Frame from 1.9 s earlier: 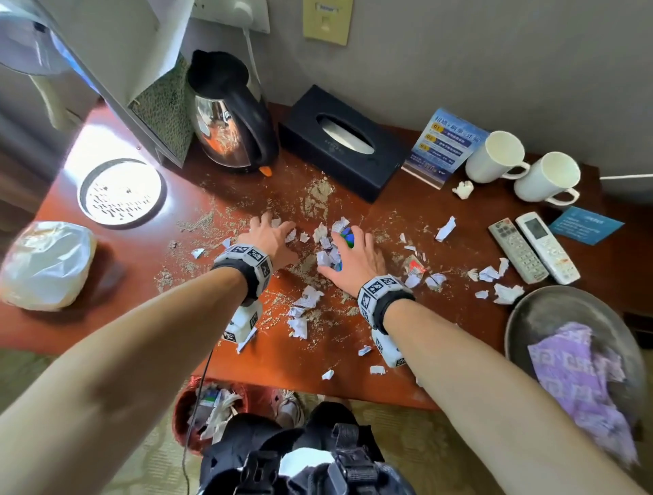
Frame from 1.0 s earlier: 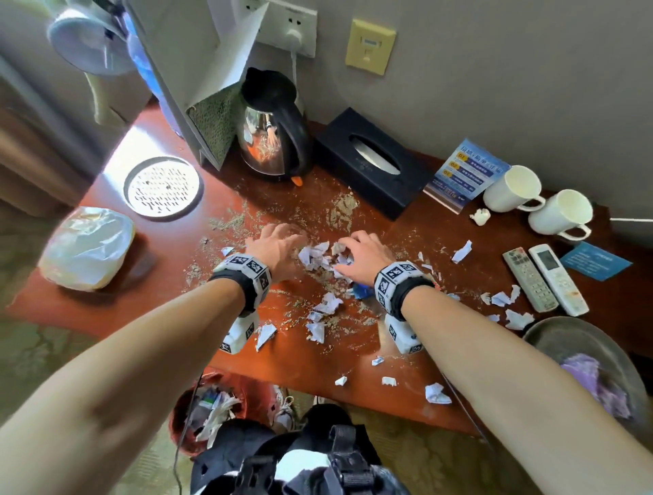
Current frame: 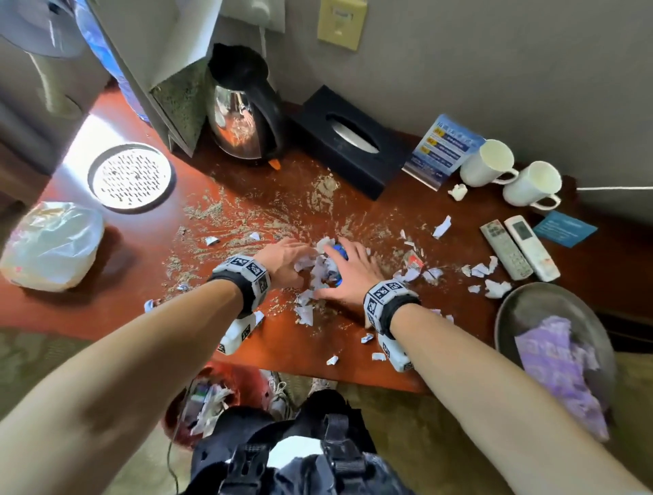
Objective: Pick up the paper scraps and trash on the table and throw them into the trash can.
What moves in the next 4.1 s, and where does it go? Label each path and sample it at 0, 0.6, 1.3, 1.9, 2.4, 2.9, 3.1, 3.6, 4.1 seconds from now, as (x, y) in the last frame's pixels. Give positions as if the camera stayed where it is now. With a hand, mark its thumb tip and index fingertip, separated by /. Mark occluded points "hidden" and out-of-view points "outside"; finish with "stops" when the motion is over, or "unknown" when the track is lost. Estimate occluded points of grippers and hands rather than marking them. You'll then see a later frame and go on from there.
bunch of white paper scraps: (318, 269) (297, 284) (319, 280) (326, 282) (329, 273) hidden hidden hidden hidden
blue and green wrapper: (339, 252) (315, 273) (338, 283) (350, 279) hidden hidden hidden hidden hidden
left hand: (300, 281)/(315, 250) (245, 334)/(280, 270) (300, 304)/(321, 250) (316, 286)/(328, 272) (318, 276)/(326, 270) (345, 257)/(350, 254) (356, 258)/(347, 265) (386, 264)/(351, 262) (386, 261)/(363, 251)
right hand: (312, 294)/(325, 245) (294, 332)/(298, 266) (323, 297)/(331, 260) (340, 290)/(343, 278) (349, 281)/(355, 275) (411, 267)/(414, 282) (405, 262)/(422, 289) (391, 271)/(416, 264) (406, 266)/(409, 264)

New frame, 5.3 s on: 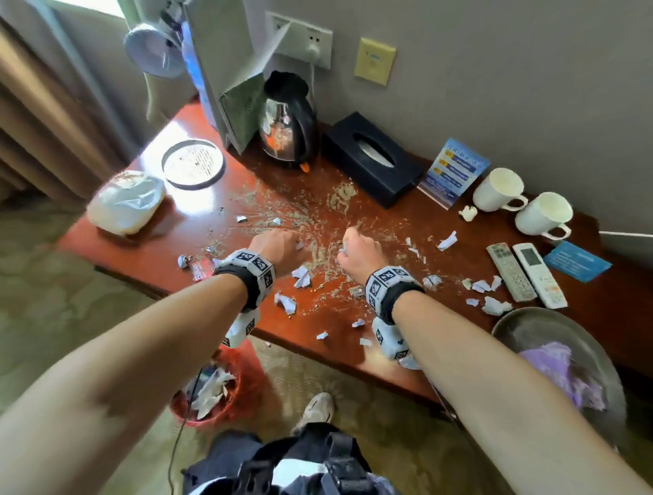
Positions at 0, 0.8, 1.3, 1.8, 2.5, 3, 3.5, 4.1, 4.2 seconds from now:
bunch of white paper scraps: hidden (109, 369) (152, 393) (195, 382) (186, 386) (177, 390) (177, 390) hidden hidden
blue and green wrapper: hidden hidden hidden hidden (214, 367) (223, 384) stops
left hand: (305, 242)/(288, 249) (107, 369)/(97, 380) (148, 398)/(143, 404) (188, 383)/(180, 396) (187, 400)/(180, 377) (136, 405)/(132, 375) (141, 328)/(138, 291) (211, 281)/(200, 249) (218, 277)/(205, 245)
right hand: (344, 249)/(347, 246) (166, 371)/(175, 359) (194, 386)/(198, 374) (208, 377)/(211, 375) (186, 383)/(200, 358) (167, 384)/(180, 358) (190, 315)/(200, 290) (244, 265)/(248, 245) (249, 261)/(251, 242)

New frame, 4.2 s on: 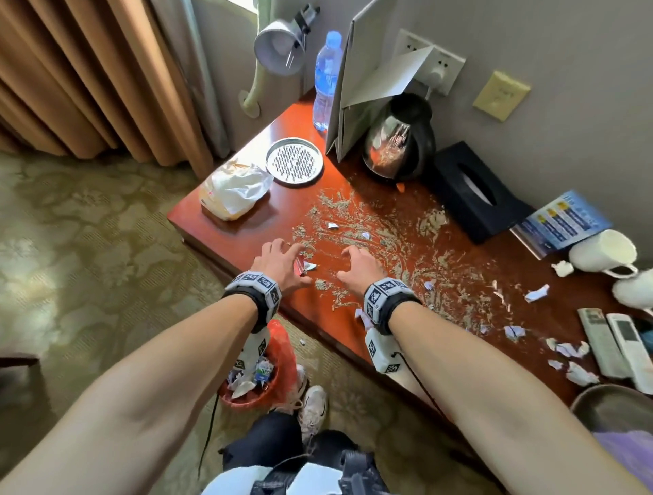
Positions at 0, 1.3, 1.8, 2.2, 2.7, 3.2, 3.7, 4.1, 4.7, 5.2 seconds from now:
long white paper scrap: (537, 293) (537, 293) (537, 293) (537, 293) (537, 293) (537, 293) (537, 293) (541, 294) (528, 307) (533, 313)
handful of torn white paper: (581, 375) (581, 375) (581, 375) (581, 375) (581, 375) (581, 375) (573, 370) (564, 374) (562, 348) (558, 344)
left hand: (312, 281)/(303, 247) (313, 261)/(302, 257) (304, 263)/(309, 258) (312, 248)/(314, 254) (366, 253)/(364, 261) (476, 314)/(452, 301) (529, 332)/(526, 302) (526, 331)/(554, 292) (535, 310)/(535, 297) (537, 304)/(527, 304)
right hand: (341, 272)/(344, 253) (329, 223)/(331, 224) (336, 229)/(337, 230) (366, 246)/(358, 249) (433, 276)/(419, 276) (513, 346)/(517, 354) (563, 367)/(603, 377) (582, 376)/(584, 380) (569, 348)/(589, 350) (565, 350)/(572, 352)

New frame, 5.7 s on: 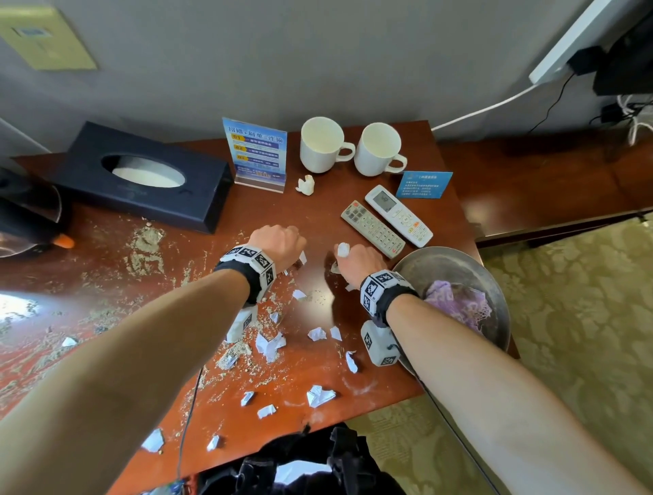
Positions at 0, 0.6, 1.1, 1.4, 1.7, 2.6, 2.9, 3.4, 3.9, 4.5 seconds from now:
handful of torn white paper: (343, 249) (322, 222) (303, 193) (302, 195) (307, 204) (314, 298) (318, 336) (316, 332) (336, 339) (319, 395)
left hand: (298, 232)/(288, 245) (268, 231)/(281, 234) (259, 226)/(247, 245) (243, 234)/(221, 249) (249, 244)/(236, 255) (294, 334)/(257, 332) (277, 351)/(259, 328) (266, 344)/(266, 330) (248, 346)/(265, 347) (279, 414)/(234, 403)
right hand: (342, 250)/(351, 265) (318, 223)/(323, 217) (295, 191)/(315, 185) (303, 195)/(312, 191) (299, 203)/(314, 205) (326, 308)/(331, 299) (311, 345)/(323, 330) (314, 334)/(322, 330) (342, 346)/(327, 339) (300, 415)/(330, 385)

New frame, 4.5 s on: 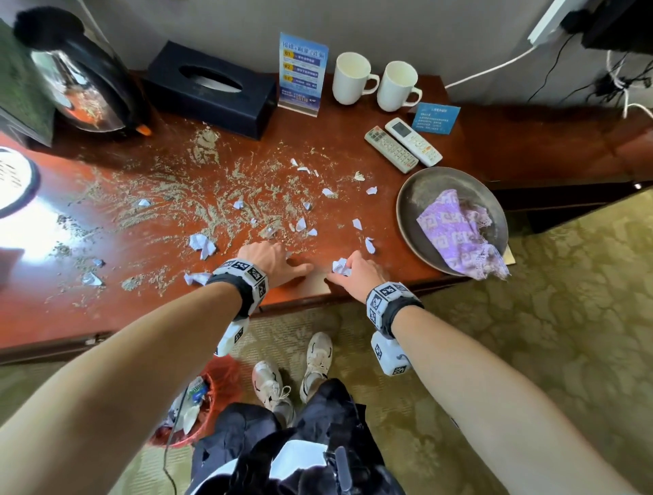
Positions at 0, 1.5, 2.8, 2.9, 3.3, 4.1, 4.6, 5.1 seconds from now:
handful of torn white paper: (342, 267) hidden (324, 239) (331, 240) (371, 242) hidden hidden hidden
left hand: (311, 266)/(273, 263) (296, 229)/(287, 245) (305, 225)/(311, 231) (298, 224)/(302, 239) (291, 227)/(293, 240) (315, 229)/(292, 215) (303, 222)/(292, 225) (286, 218)/(285, 234)
right hand: (327, 274)/(351, 262) (344, 237)/(331, 237) (314, 226)/(310, 234) (324, 226)/(318, 232) (363, 243)/(371, 234) (364, 222)/(364, 239) (359, 225)/(361, 220) (354, 223)/(357, 234)

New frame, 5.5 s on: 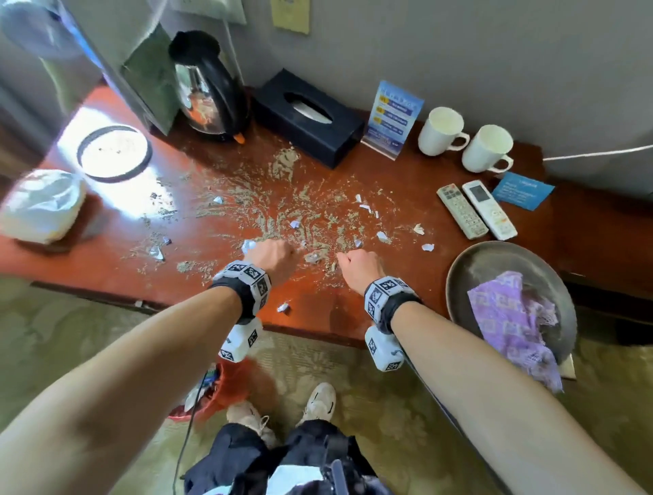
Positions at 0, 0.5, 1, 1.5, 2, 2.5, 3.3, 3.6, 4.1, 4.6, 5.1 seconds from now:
left hand: (300, 245)/(283, 267) (136, 293)/(114, 325) (54, 382)/(72, 374) (129, 386)/(136, 383) (180, 375)/(171, 371) (140, 389)/(128, 376) (100, 334)/(99, 309) (171, 300)/(170, 275) (191, 279)/(186, 261) (193, 265)/(189, 248) (203, 254)/(199, 237)
right hand: (344, 251)/(353, 275) (174, 304)/(188, 322) (129, 362)/(131, 348) (170, 366)/(173, 363) (181, 373)/(193, 365) (159, 386)/(173, 363) (170, 332)/(182, 310) (234, 293)/(243, 274) (219, 286)/(234, 268) (236, 268)/(238, 273) (253, 264)/(244, 238)

